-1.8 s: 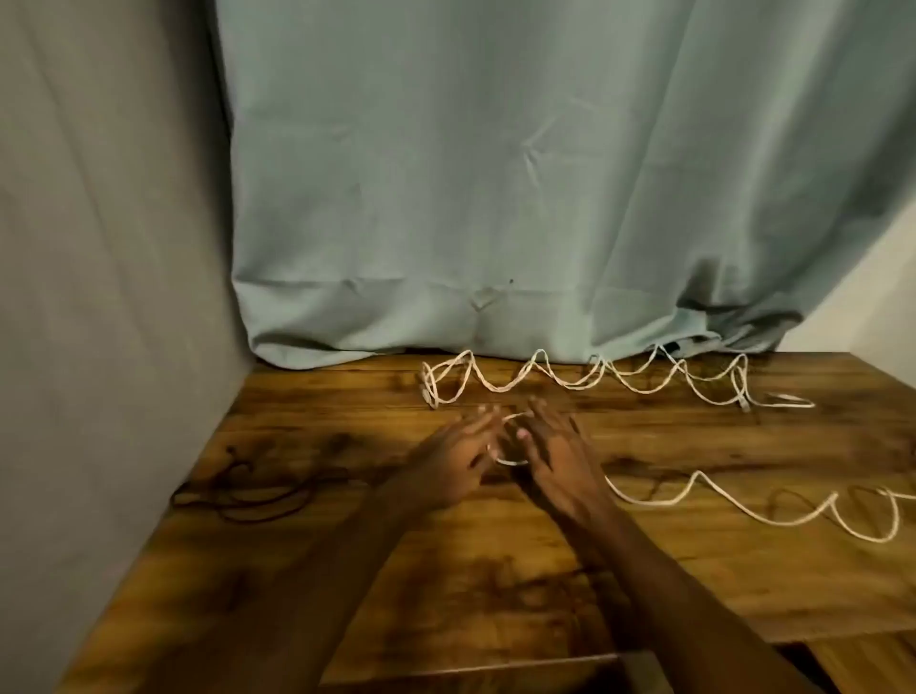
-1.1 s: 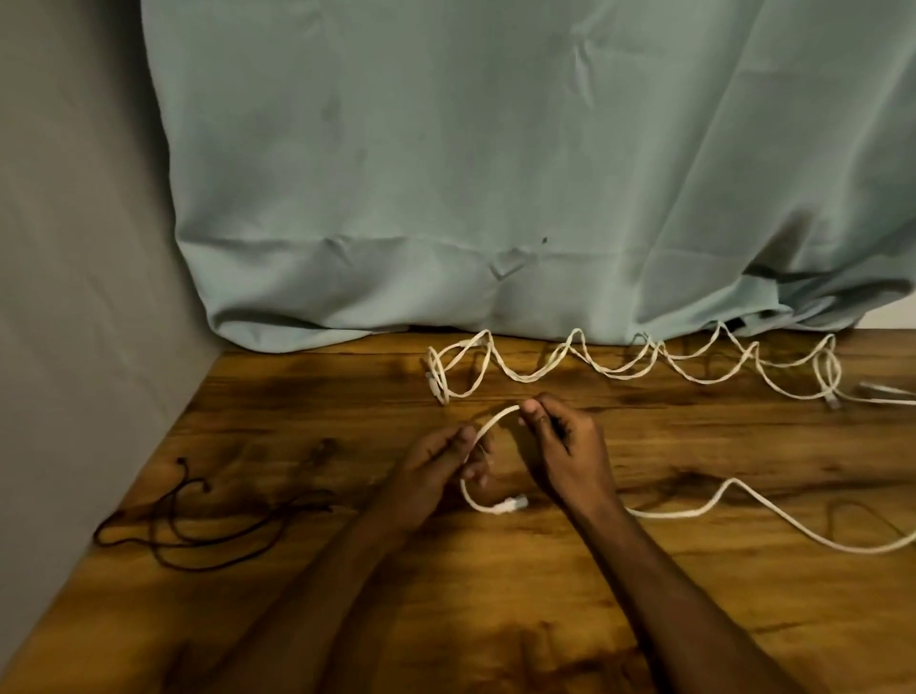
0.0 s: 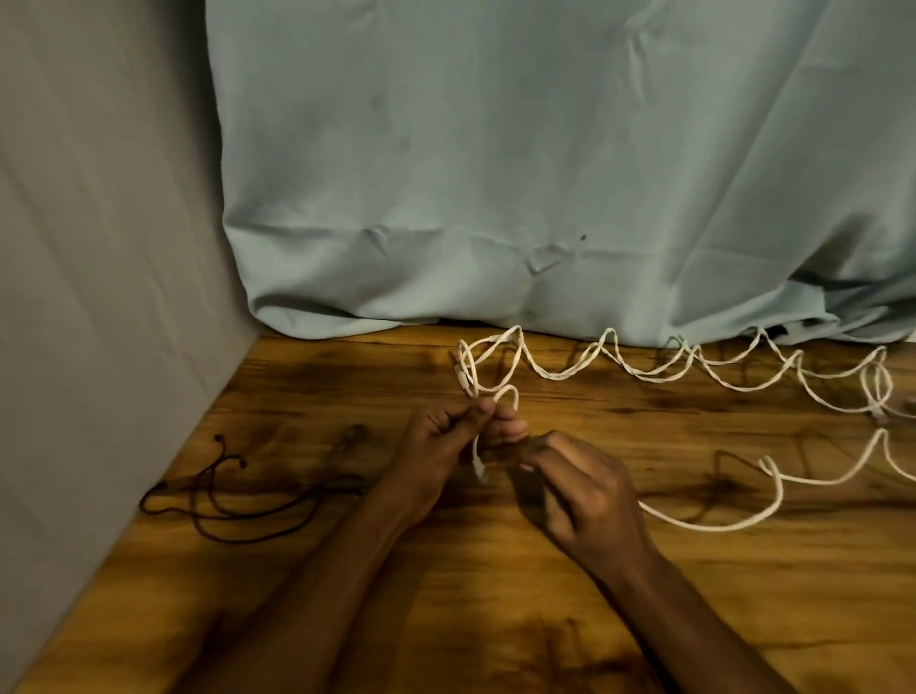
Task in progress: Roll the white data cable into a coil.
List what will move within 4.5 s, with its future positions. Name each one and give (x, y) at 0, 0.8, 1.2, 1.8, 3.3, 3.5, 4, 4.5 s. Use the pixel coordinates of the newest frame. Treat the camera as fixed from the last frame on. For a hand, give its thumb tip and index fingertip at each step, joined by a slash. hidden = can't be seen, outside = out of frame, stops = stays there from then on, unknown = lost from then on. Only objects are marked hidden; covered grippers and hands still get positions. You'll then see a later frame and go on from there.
white data cable: (694, 527) (696, 445) (645, 426) (648, 509) (532, 498) (516, 486) (525, 471) (508, 449)
left hand: (487, 404)/(512, 411) (507, 415)/(515, 449) (448, 376)/(457, 398) (467, 386)/(480, 408) (518, 430)/(524, 475) (510, 436)/(514, 463) (518, 447)/(532, 473) (482, 405)/(481, 432)
right hand: (537, 461)/(519, 457) (543, 429)/(544, 412) (522, 449)/(512, 421) (520, 472)/(495, 449) (530, 445)/(520, 424) (524, 455)/(513, 428) (533, 450)/(518, 432) (524, 442)/(508, 414)

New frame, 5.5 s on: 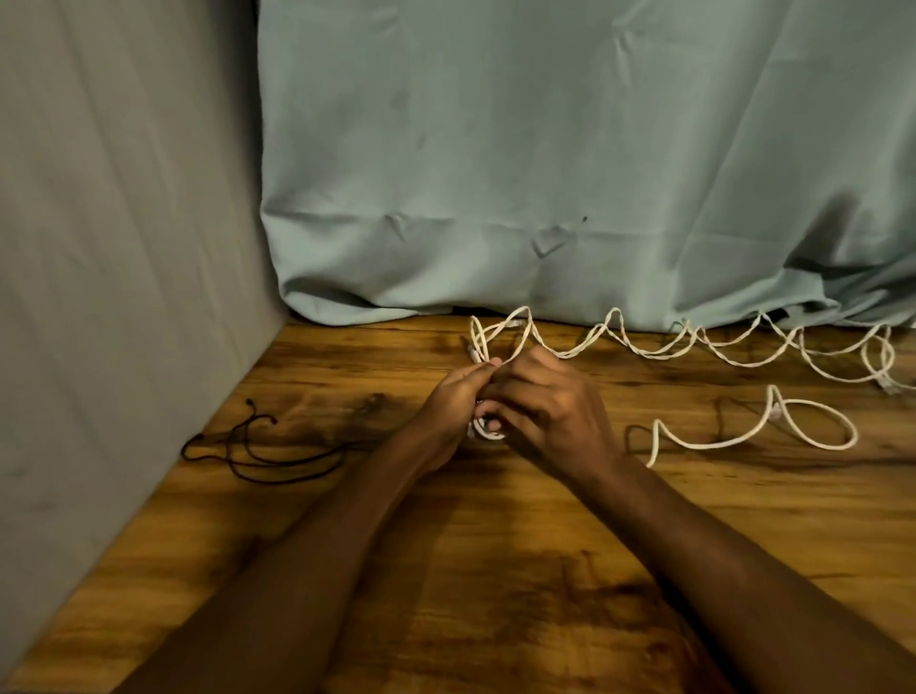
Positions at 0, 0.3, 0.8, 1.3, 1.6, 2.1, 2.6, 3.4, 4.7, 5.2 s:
white data cable: (487, 432) (510, 446) (505, 405) (423, 358) (451, 371) (494, 433) (520, 428) (540, 430) (486, 380) (510, 441)
left hand: (497, 364)/(515, 383) (510, 344)/(527, 395) (498, 356)/(486, 385) (398, 323)/(398, 346) (440, 332)/(444, 359) (498, 360)/(504, 403) (515, 358)/(514, 418) (566, 399)/(559, 433) (485, 363)/(496, 389) (514, 360)/(521, 417)
right hand: (484, 396)/(486, 388) (497, 375)/(498, 364) (516, 369)/(507, 373) (501, 420)/(478, 409) (481, 442)/(458, 421) (492, 396)/(493, 385) (527, 357)/(509, 358) (563, 345)/(539, 374) (463, 424)/(458, 420) (507, 386)/(506, 396)

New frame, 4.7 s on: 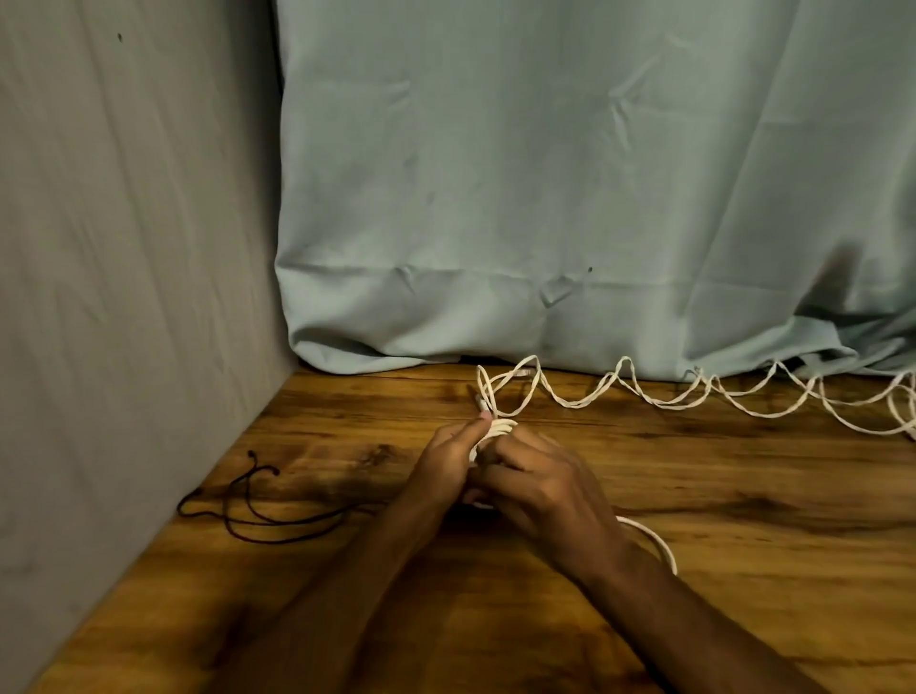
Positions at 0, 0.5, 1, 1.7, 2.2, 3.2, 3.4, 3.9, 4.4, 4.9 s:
white data cable: (495, 432) (521, 499) (518, 458) (545, 474) (484, 437) (488, 424) (510, 430) (525, 490) (510, 468) (478, 462)
left hand: (494, 414)/(506, 441) (523, 412)/(532, 472) (515, 422)/(527, 452) (530, 413)/(543, 464) (468, 395)/(466, 427) (475, 396)/(490, 424) (498, 406)/(503, 443) (525, 404)/(541, 456) (515, 409)/(511, 449) (484, 401)/(445, 402)
right hand: (471, 480)/(466, 475) (517, 439)/(516, 449) (517, 448)/(520, 407) (551, 479)/(535, 465) (493, 476)/(494, 425) (505, 518)/(463, 471) (491, 496)/(479, 467) (516, 437)/(533, 434) (527, 413)/(502, 423) (483, 425)/(478, 456)

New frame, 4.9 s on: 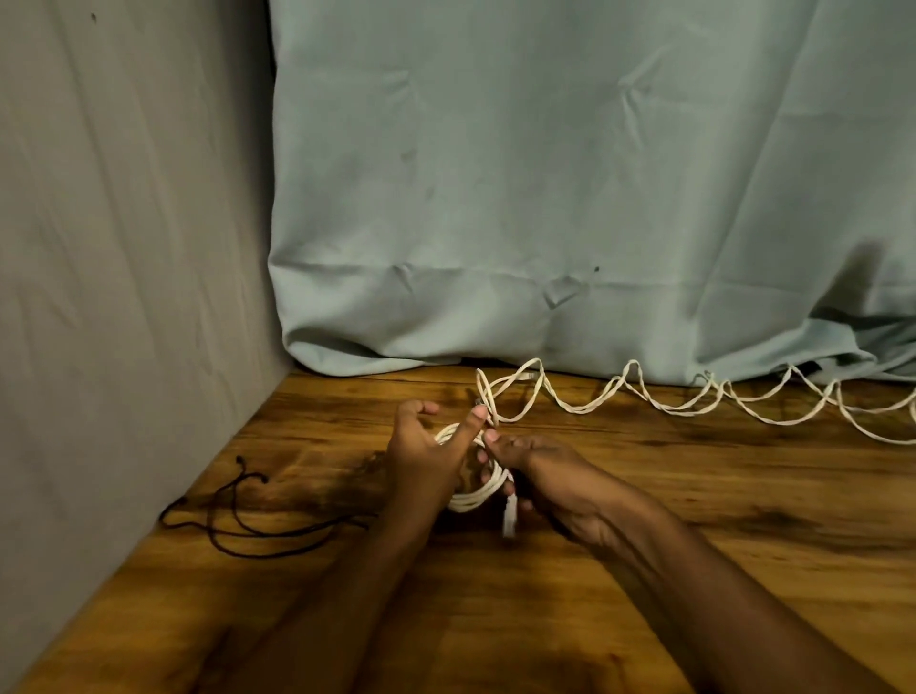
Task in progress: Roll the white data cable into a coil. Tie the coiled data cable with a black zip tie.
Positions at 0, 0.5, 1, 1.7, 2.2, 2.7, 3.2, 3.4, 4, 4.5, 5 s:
white data cable: (477, 472) (471, 450) (464, 466) (464, 471) (466, 470) (468, 468) (521, 411) (515, 410) (489, 415) (503, 431) (546, 431)
black zip tie: (258, 534) (258, 534) (258, 534) (304, 533) (304, 499) (368, 412) (493, 433) (488, 438) (487, 419) (501, 430) (525, 411)
left hand: (484, 408)/(443, 408) (467, 390)/(468, 403) (466, 432)/(462, 417) (284, 569)/(284, 541) (281, 504)/(288, 516) (375, 414)/(385, 411) (486, 434)/(488, 441) (479, 436)/(484, 447) (483, 428)/(494, 419) (488, 428)/(488, 427) (465, 403)/(458, 392)
right hand: (483, 434)/(477, 467) (498, 394)/(471, 433) (483, 418)/(470, 458) (484, 417)/(476, 460) (485, 418)/(477, 461) (488, 417)/(476, 459) (552, 391)/(534, 411) (546, 392)/(530, 408) (497, 409)/(487, 412) (513, 403)/(516, 400) (571, 394)/(568, 404)

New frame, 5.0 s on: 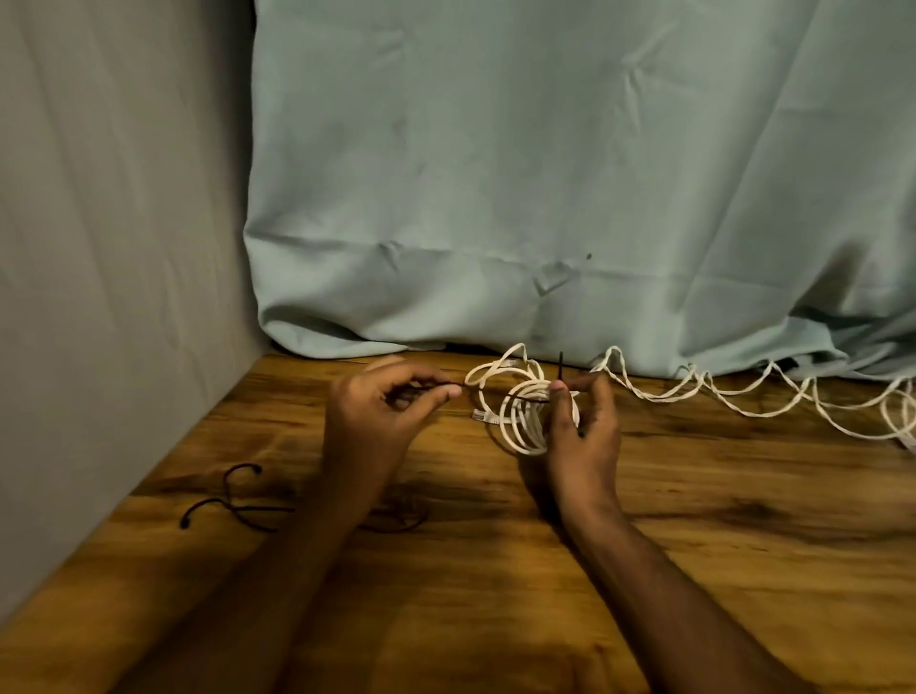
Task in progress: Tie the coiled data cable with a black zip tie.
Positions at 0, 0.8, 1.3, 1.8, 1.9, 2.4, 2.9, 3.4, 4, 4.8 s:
white data cable: (532, 418) (499, 447) stops
black zip tie: (512, 396) (470, 420) (462, 449) stops
left hand: (451, 385)/(445, 374) (432, 358)/(413, 338) (441, 372)/(442, 355) (446, 377)/(447, 360) (437, 374)/(438, 359) (440, 376)/(444, 371) stops
right hand: (560, 381)/(556, 390) (503, 391)/(503, 394) (486, 400)/(480, 393) (495, 401)/(488, 392) (493, 401)/(487, 394) (491, 402)/(486, 396) stops

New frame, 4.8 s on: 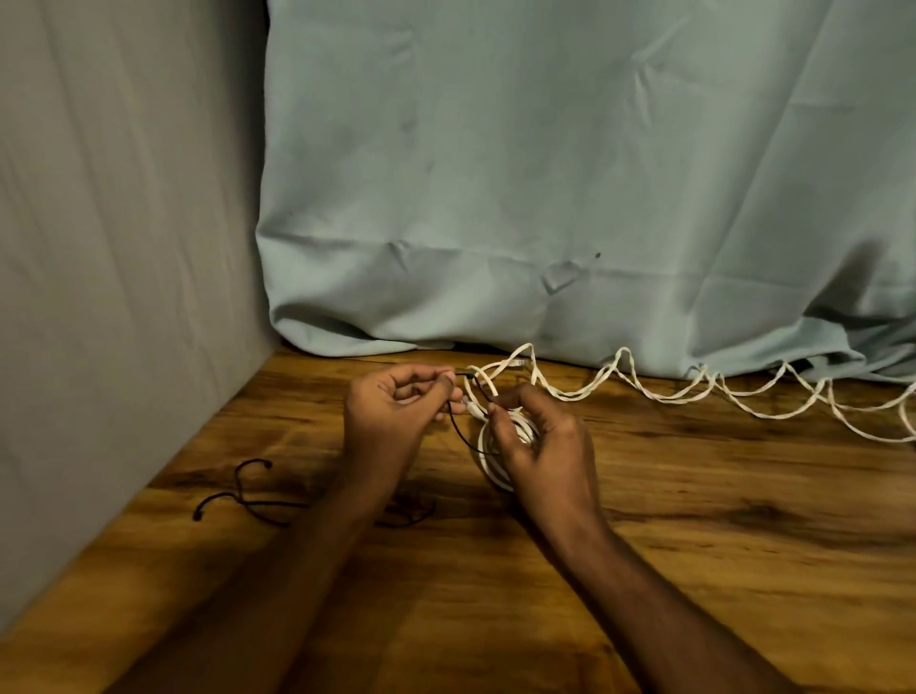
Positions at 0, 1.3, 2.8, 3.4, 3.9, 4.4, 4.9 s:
black zip tie: (472, 448) (474, 450) (470, 457) (480, 432) (482, 430) (480, 423) (476, 411)
left hand: (448, 379)/(451, 372) (454, 381)/(457, 373) (463, 385)/(465, 378) (473, 388)/(487, 387) (475, 402)/(474, 391) (475, 391)/(474, 374) (460, 371)/(458, 358)
right hand: (497, 405)/(492, 400) (500, 404)/(494, 401) (497, 405)/(490, 402) (498, 402)/(490, 406) (481, 397)/(480, 387) (481, 400)/(478, 380) (483, 402)/(480, 400)

